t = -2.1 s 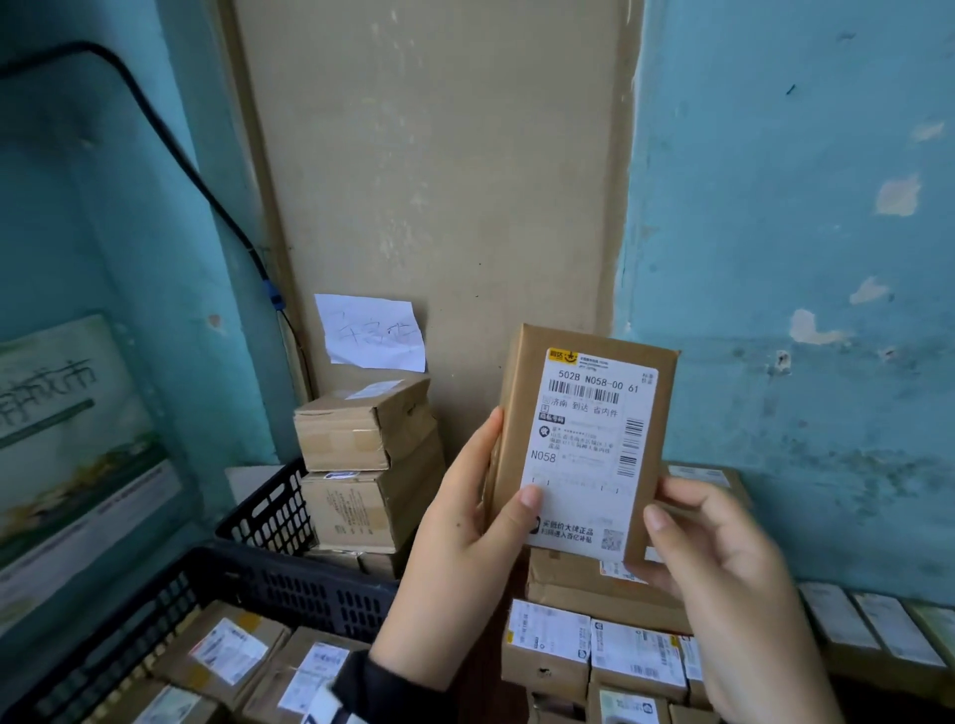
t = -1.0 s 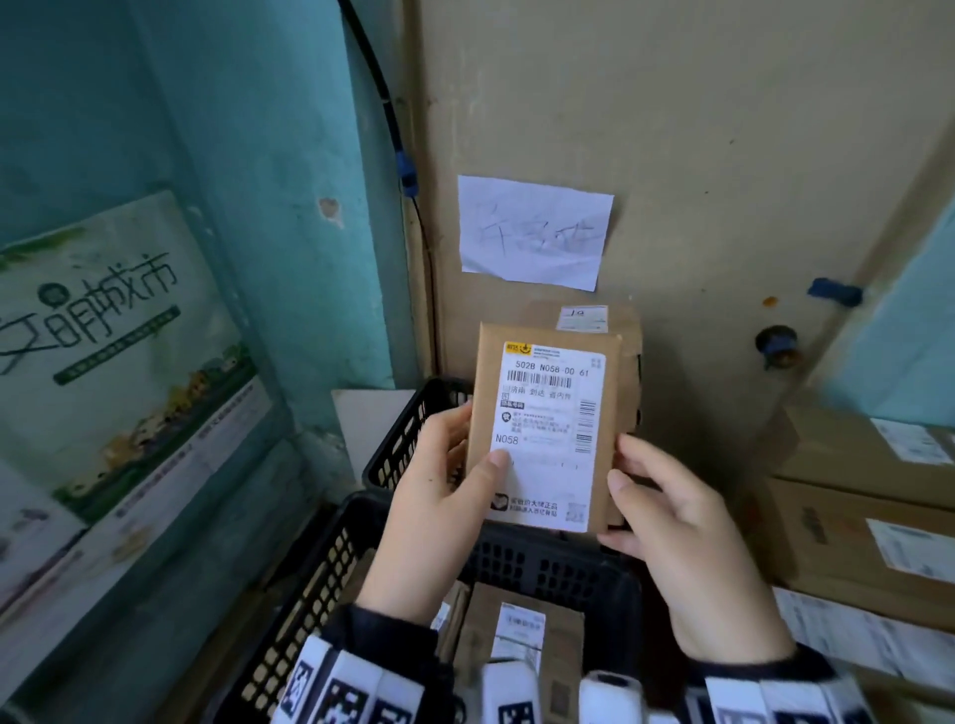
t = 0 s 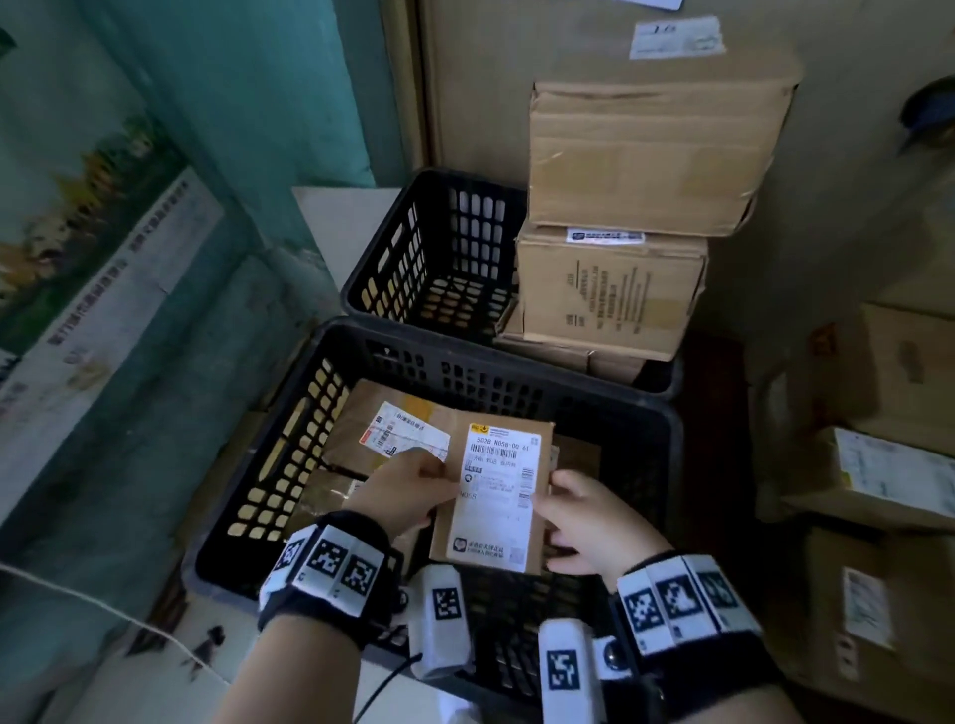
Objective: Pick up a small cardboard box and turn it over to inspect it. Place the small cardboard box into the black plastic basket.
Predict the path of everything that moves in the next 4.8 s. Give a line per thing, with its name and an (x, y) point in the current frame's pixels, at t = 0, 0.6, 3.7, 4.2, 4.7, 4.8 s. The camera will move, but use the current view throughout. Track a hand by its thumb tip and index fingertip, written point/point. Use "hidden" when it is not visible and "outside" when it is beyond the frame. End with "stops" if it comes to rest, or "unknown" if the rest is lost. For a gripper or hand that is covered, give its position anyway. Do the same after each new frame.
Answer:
small cardboard box with white N058 label: (495, 493) (457, 568) (456, 570) (461, 551) stops
left hand: (452, 485)/(451, 482) (421, 560)/(424, 533) unknown
right hand: (532, 495)/(536, 495) (478, 578)/(480, 562) (485, 585)/(484, 573) (505, 501)/(511, 502) (526, 371)/(525, 370) (610, 360)/(591, 343)

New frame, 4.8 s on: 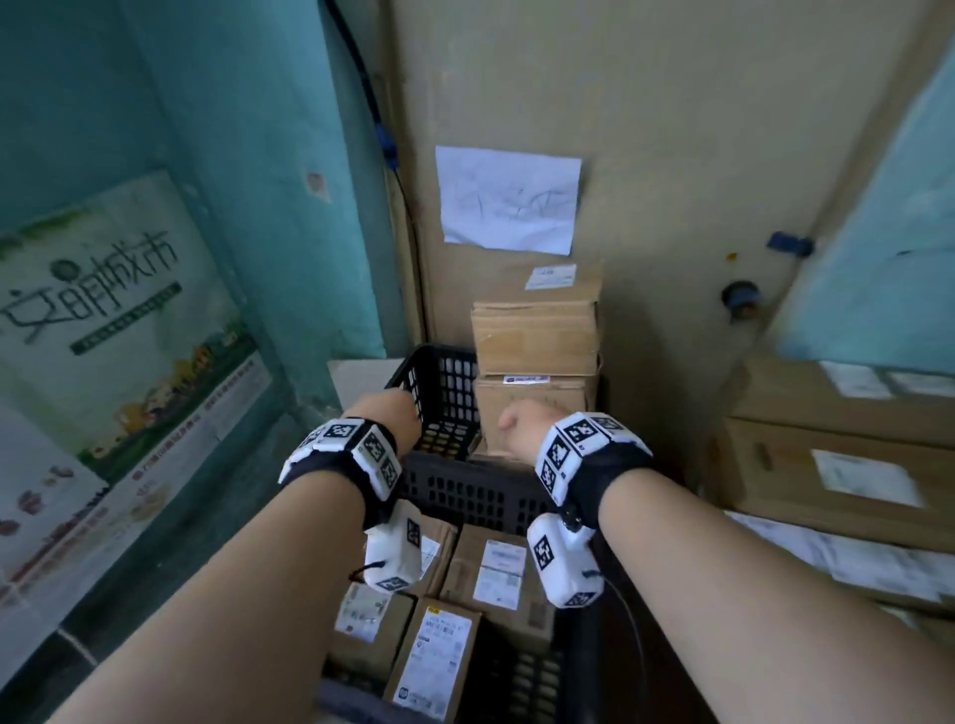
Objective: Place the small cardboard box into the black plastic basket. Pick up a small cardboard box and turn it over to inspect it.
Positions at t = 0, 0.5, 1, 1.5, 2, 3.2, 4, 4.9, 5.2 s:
small cardboard box with a hole and A018 label: (776, 540) (776, 540) (776, 540) (776, 540) (765, 551) (794, 500) outside hidden hidden
left hand: (399, 424)/(399, 437) (789, 528)/(764, 522) outside (811, 544)/(786, 526) (776, 557)/(727, 498) (817, 520)/(786, 453) outside unknown
right hand: (501, 433)/(498, 430) outside outside outside (820, 543)/(802, 518) (848, 494)/(843, 486) outside unknown

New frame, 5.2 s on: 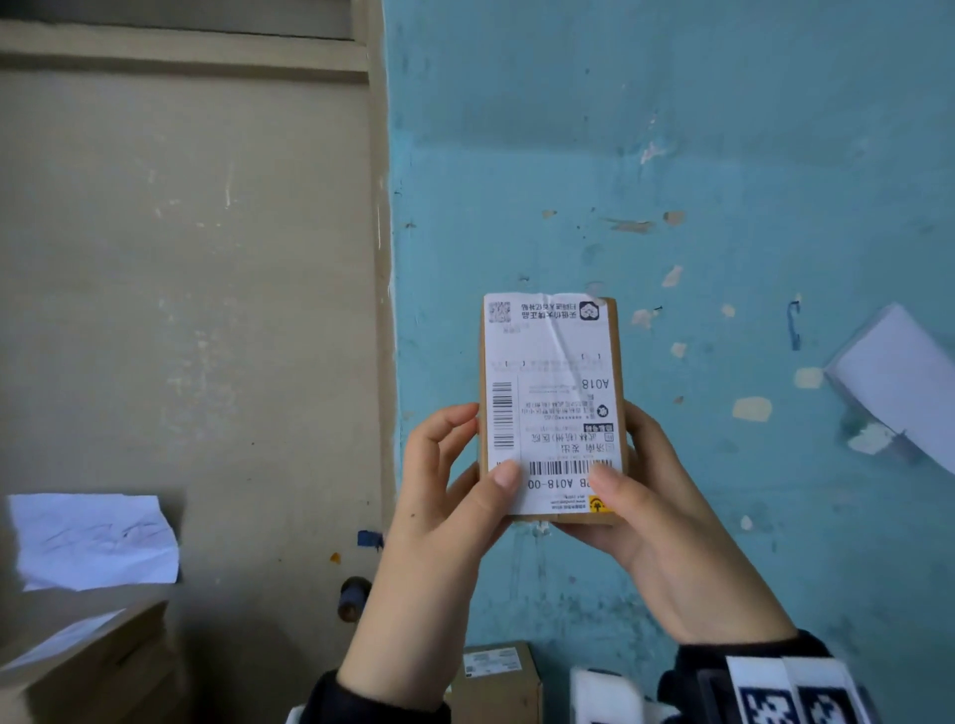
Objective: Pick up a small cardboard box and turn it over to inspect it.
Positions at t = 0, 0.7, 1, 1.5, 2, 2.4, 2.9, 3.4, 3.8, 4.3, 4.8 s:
small cardboard box with a hole and A018 label: (551, 408) (486, 430) (469, 426) (453, 434) (435, 439) (425, 435) (430, 444) (445, 449) (440, 455) (426, 439) (445, 449)
left hand: (510, 482)/(495, 427) (456, 465)/(447, 415) (470, 477)/(428, 405) (446, 483)/(448, 427) (426, 492)/(425, 449) (386, 474)/(372, 441) (418, 493)/(399, 449) (426, 502)/(429, 459) (426, 510)/(425, 469) (425, 481)/(397, 441) (460, 520)/(409, 444)
right hand: (593, 496)/(574, 406) (528, 491)/(543, 411) (500, 504)/(517, 435) (482, 496)/(495, 422) (463, 500)/(486, 421) (453, 486)/(479, 441) (457, 502)/(489, 454) (473, 507)/(478, 454) (470, 513)/(476, 460) (485, 500)/(492, 451) (478, 514)/(507, 478)

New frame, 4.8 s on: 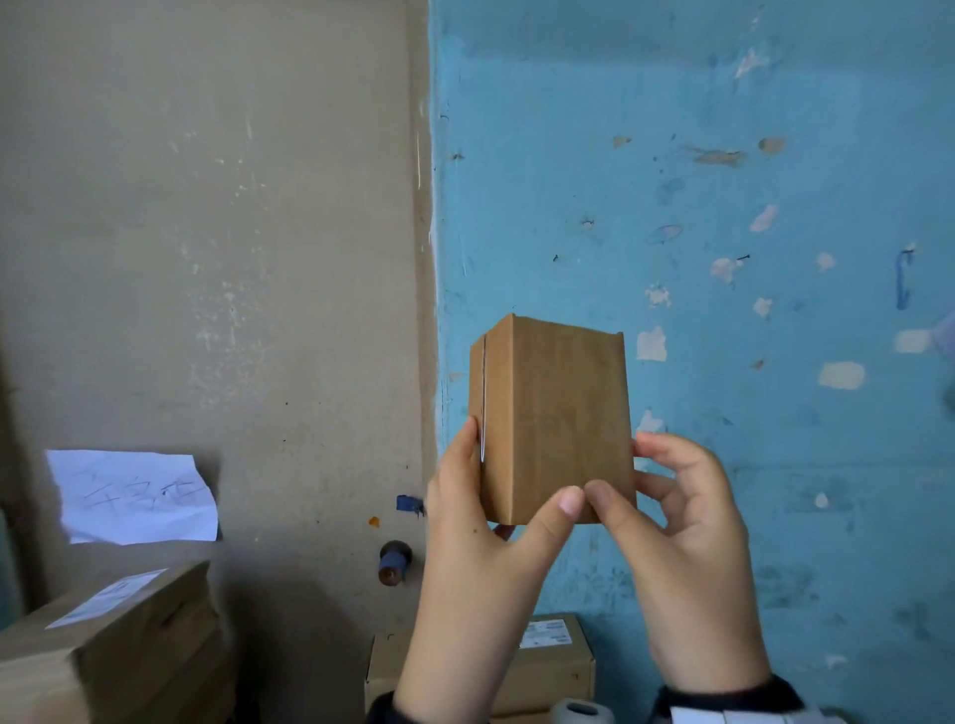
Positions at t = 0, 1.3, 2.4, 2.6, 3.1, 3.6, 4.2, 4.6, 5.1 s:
small cardboard box with a hole and A018 label: (551, 421) (553, 433) (566, 478) (546, 470) (538, 448) (537, 462) (545, 502) (549, 505) (507, 499)
left hand: (586, 516)/(492, 412) (540, 525)/(503, 435) (558, 529)/(522, 484) (527, 521)/(507, 489) (513, 510)/(496, 465) (490, 512)/(487, 491) (530, 544)/(499, 461) (530, 537)/(495, 455) (448, 510)/(458, 507)
right hand: (580, 500)/(623, 457) (616, 495)/(586, 423) (585, 526)/(571, 454) (555, 530)/(566, 433) (576, 531)/(595, 443) (583, 536)/(590, 445) (566, 549)/(573, 484) (586, 541)/(571, 488) (543, 571)/(546, 477)

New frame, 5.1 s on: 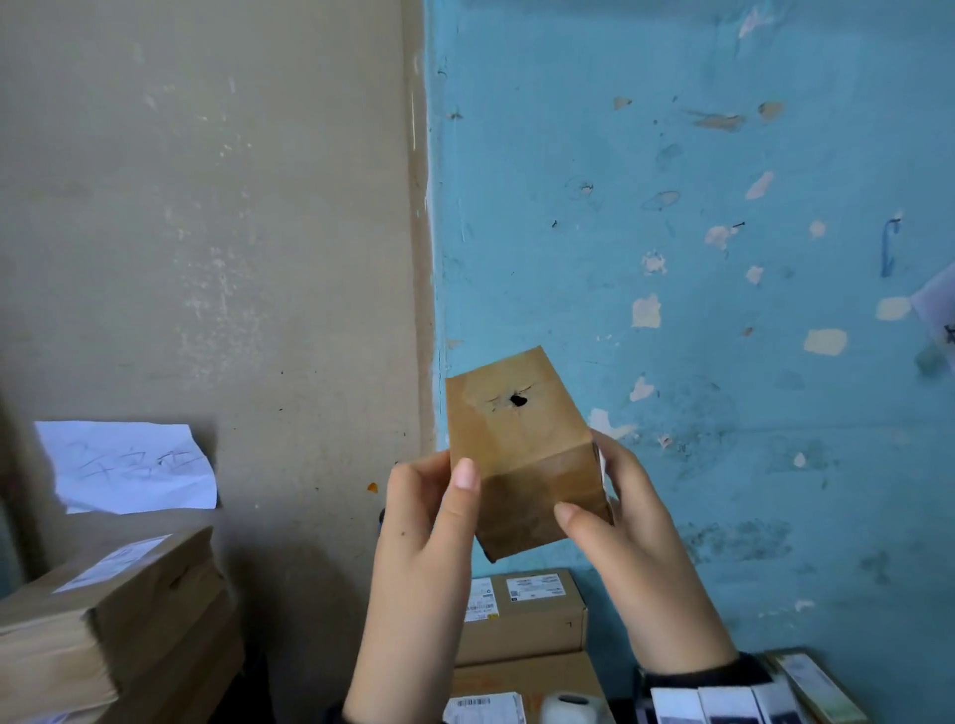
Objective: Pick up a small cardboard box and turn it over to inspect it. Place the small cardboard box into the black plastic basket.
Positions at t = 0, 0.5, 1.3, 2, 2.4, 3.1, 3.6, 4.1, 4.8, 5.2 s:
small cardboard box with a hole and A018 label: (525, 451) (447, 468) (357, 581) outside outside outside outside outside outside outside
left hand: (477, 457)/(478, 459) (396, 520)/(415, 480) (354, 618)/(367, 574) outside outside outside outside outside outside outside
right hand: (559, 516)/(560, 432) (496, 576)/(531, 467) (420, 672)/(446, 572) outside outside outside outside outside outside outside

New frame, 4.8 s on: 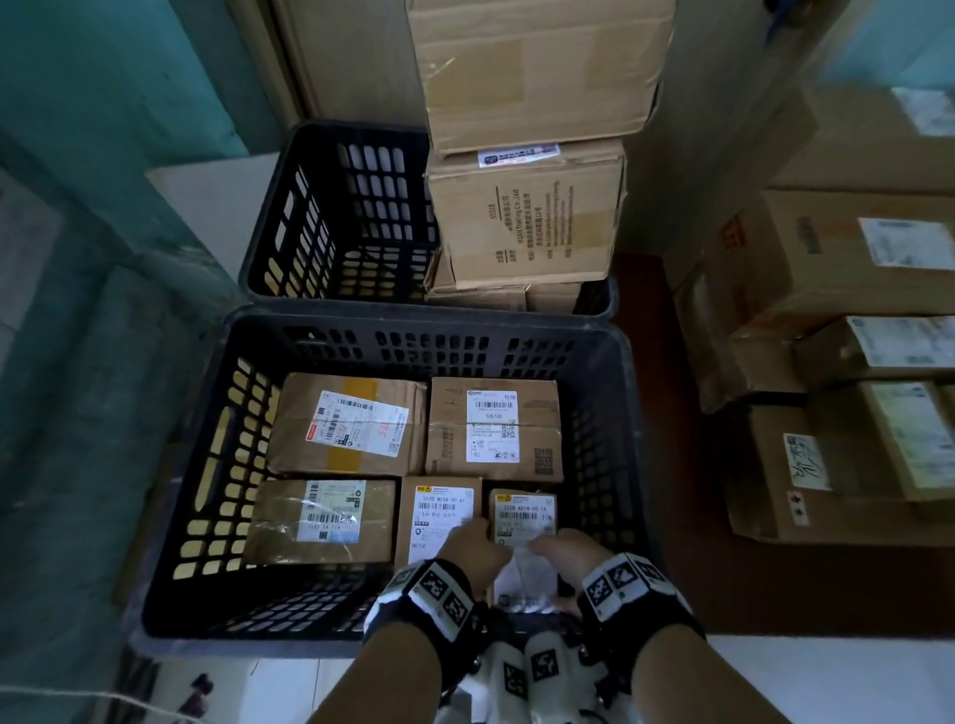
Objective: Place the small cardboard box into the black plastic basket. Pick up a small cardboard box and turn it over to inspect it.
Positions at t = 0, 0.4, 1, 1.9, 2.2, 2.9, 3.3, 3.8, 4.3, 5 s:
left hand: (496, 551)/(502, 545) (508, 553)/(505, 557) (512, 548)/(510, 535) (494, 520)/(486, 490) (499, 444)/(488, 410) outside outside outside outside outside/(944, 387)
right hand: (530, 551)/(535, 553) (527, 552)/(524, 551) (523, 549)/(519, 552) (537, 542)/(525, 546) (556, 448)/(555, 434) outside outside outside outside outside

